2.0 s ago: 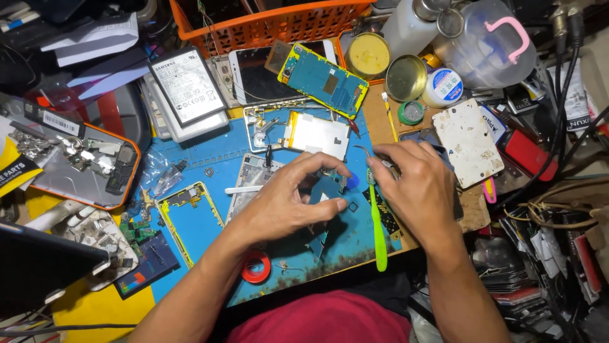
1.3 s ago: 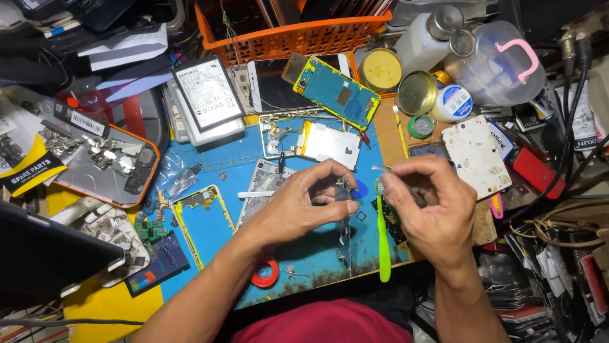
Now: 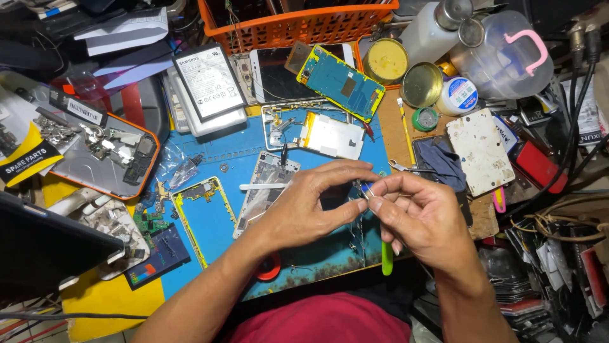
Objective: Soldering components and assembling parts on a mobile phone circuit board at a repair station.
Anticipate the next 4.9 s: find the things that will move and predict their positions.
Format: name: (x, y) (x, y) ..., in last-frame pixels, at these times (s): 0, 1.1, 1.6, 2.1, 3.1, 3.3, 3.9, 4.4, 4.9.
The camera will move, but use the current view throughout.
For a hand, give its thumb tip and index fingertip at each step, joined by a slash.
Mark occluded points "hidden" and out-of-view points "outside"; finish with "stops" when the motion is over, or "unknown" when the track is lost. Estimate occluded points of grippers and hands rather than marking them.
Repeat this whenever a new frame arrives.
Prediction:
teal phone circuit board: (360, 225) (361, 229) (359, 233) (360, 234) (359, 237) (359, 237) (359, 241) (359, 240) (360, 250)
dark curved-tip tweezers: (371, 195) (376, 200) (373, 199) (375, 200) (376, 204) (376, 202) (372, 203) (376, 203) (388, 194)
left hand: (365, 202)/(381, 175) (367, 208)/(380, 184) (369, 206)/(378, 190) (365, 209)/(377, 190) (368, 213)/(383, 193) (368, 212)/(381, 190) (366, 214)/(388, 197) (369, 214)/(381, 195) (377, 226)/(389, 215)
right hand: (375, 207)/(372, 201) (375, 209)/(367, 198) (370, 208)/(364, 193) (375, 211)/(368, 197) (380, 217)/(370, 204) (378, 213)/(369, 201) (374, 213)/(371, 198) (378, 216)/(370, 203) (393, 203)/(390, 188)

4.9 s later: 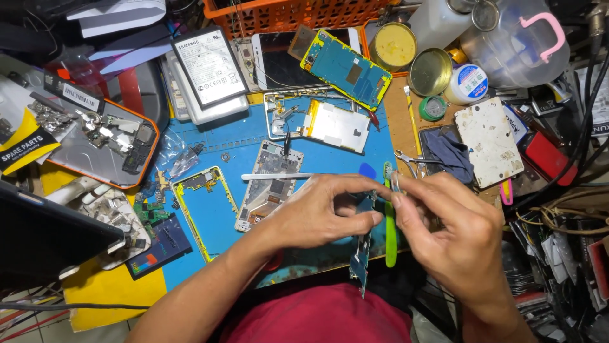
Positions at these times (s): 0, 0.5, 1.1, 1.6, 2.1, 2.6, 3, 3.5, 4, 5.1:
teal phone circuit board: (364, 243) (362, 233) (361, 235) (362, 242) (352, 235) (359, 231) (354, 196) (344, 195) (331, 207) (332, 229)
dark curved-tip tweezers: (396, 186) (385, 199) (381, 197) (388, 194) (391, 196) (384, 189) (376, 168) (411, 165) stops
flat silver scalpel: (276, 176) (276, 176) (276, 176) (276, 176) (276, 176) (276, 176) (276, 176) (338, 166) (407, 155) (496, 180)
left hand: (382, 218)/(394, 207) (375, 207)/(392, 187) (374, 209)/(382, 189) (377, 215)/(393, 195) (372, 208)/(381, 197) (374, 200)/(380, 190) (355, 172)/(354, 170) (336, 157)/(338, 149) (350, 172)/(340, 156) (363, 185)/(363, 190)
right hand: (399, 195)/(396, 179) (388, 213)/(380, 200) (382, 209)/(375, 197) (390, 204)/(385, 188) (399, 208)/(389, 198) (397, 201)/(390, 191) (389, 174)/(378, 161) (345, 183)/(333, 163) (378, 179)/(392, 160) (400, 199)/(419, 183)

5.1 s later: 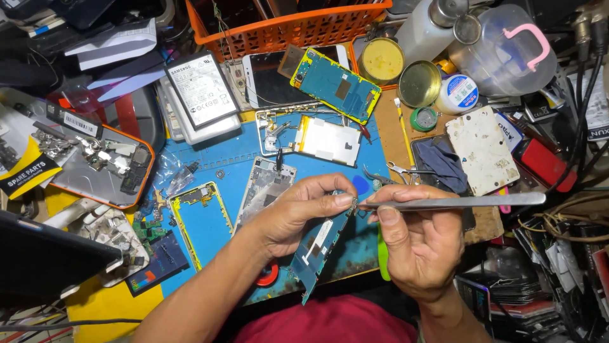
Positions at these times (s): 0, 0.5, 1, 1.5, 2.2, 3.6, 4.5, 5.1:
flat silver scalpel: (457, 202) (448, 222) (442, 211) (445, 214) (435, 219) (448, 219) (424, 251) (414, 261)
right hand: (386, 213)/(404, 197) (382, 215)/(401, 203) (379, 210)/(396, 198) (382, 211)/(397, 200) (376, 210)/(390, 202) (376, 209)/(388, 200) (361, 215)/(376, 208) (356, 212)/(369, 206)

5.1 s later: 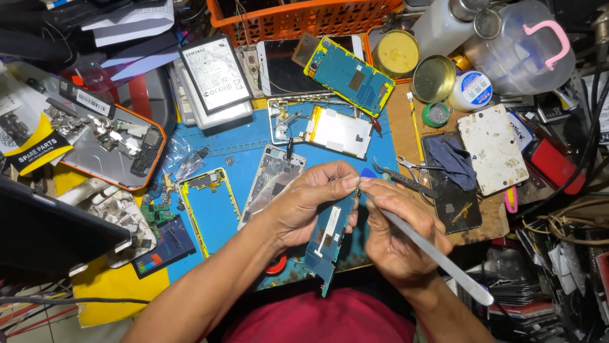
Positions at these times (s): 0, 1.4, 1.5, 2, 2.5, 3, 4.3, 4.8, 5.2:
flat silver scalpel: (433, 250) (450, 175) (439, 196) (475, 211) (458, 187) (447, 171) (477, 216) (463, 202) (455, 184)
left hand: (357, 183)/(353, 188) (363, 200)/(364, 206) (358, 190)/(357, 195) (356, 190)/(357, 196) (360, 201)/(359, 204) (362, 202)/(360, 205) (359, 197)/(360, 204) (362, 203)/(362, 205) (362, 202)/(363, 205)
right hand: (368, 203)/(383, 196) (394, 212)/(387, 204) (382, 225)/(376, 217) (389, 208)/(396, 196) (390, 206)/(385, 197) (391, 200)/(388, 192) (394, 215)/(397, 207) (388, 213)/(387, 203) (387, 206)/(384, 198)

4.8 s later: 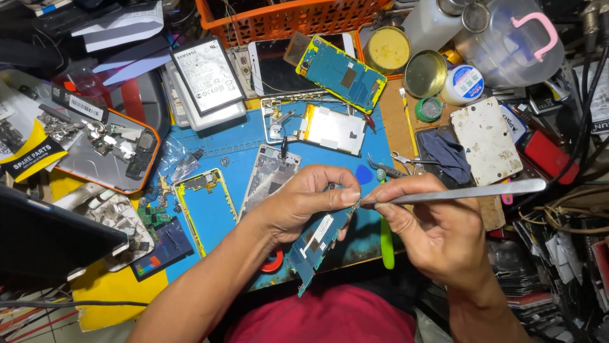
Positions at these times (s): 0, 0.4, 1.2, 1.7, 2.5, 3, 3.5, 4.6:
teal phone circuit board: (319, 237) (320, 235) (319, 235) (319, 237) (319, 238) (320, 239) (313, 234) (327, 208)
flat silver scalpel: (455, 193) (448, 175) (442, 170) (459, 187) (450, 186) (441, 172) (467, 227) (397, 224)
left hand: (357, 198)/(357, 200) (356, 197)/(358, 200) (358, 198)/(356, 203) (354, 193)/(356, 198) (359, 202)/(359, 206) (354, 199)/(357, 203) (344, 185)/(347, 191) (330, 163)/(331, 163)
right hand: (382, 206)/(380, 197) (381, 199)/(378, 192) (379, 199)/(374, 193) (381, 203)/(379, 195) (380, 206)/(376, 200) (388, 202)/(384, 196) (374, 209)/(376, 203) (334, 214)/(345, 209)

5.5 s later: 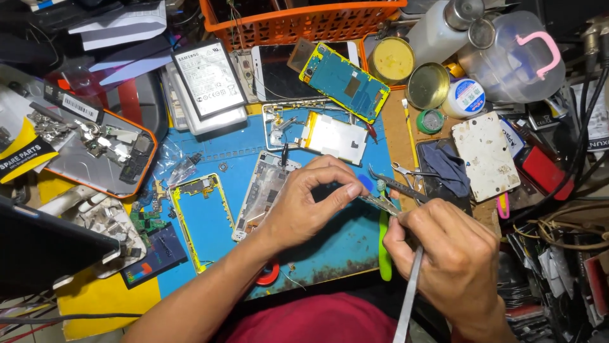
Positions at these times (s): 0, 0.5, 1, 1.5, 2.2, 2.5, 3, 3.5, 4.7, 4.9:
teal phone circuit board: (375, 202) (377, 206) (376, 217) (328, 137) (319, 124) (324, 129) (319, 130) (332, 142) (334, 143) (332, 151)
flat silver scalpel: (411, 286) (441, 282) (421, 284) (405, 198) (398, 177) stops
small black flex-cable part: hidden hidden hidden hidden hidden hidden hidden hidden (363, 234) (331, 219)
left hand: (358, 188)/(364, 193) (359, 194)/(356, 197) (365, 205)/(376, 209) (332, 159)/(327, 134) (324, 153)/(317, 123) (325, 156)/(323, 129) (320, 152)/(319, 129) (331, 162)/(329, 138) (337, 187)/(339, 164) (326, 193)/(327, 171)
right hand: (398, 214)/(410, 233) (400, 214)/(403, 220) (394, 234)/(392, 228) (406, 179)/(408, 172) (284, 294)/(283, 269) (262, 251)/(263, 235) (271, 250)/(272, 237) (267, 265)/(269, 252) (356, 261)/(394, 210) (340, 250)/(333, 216)

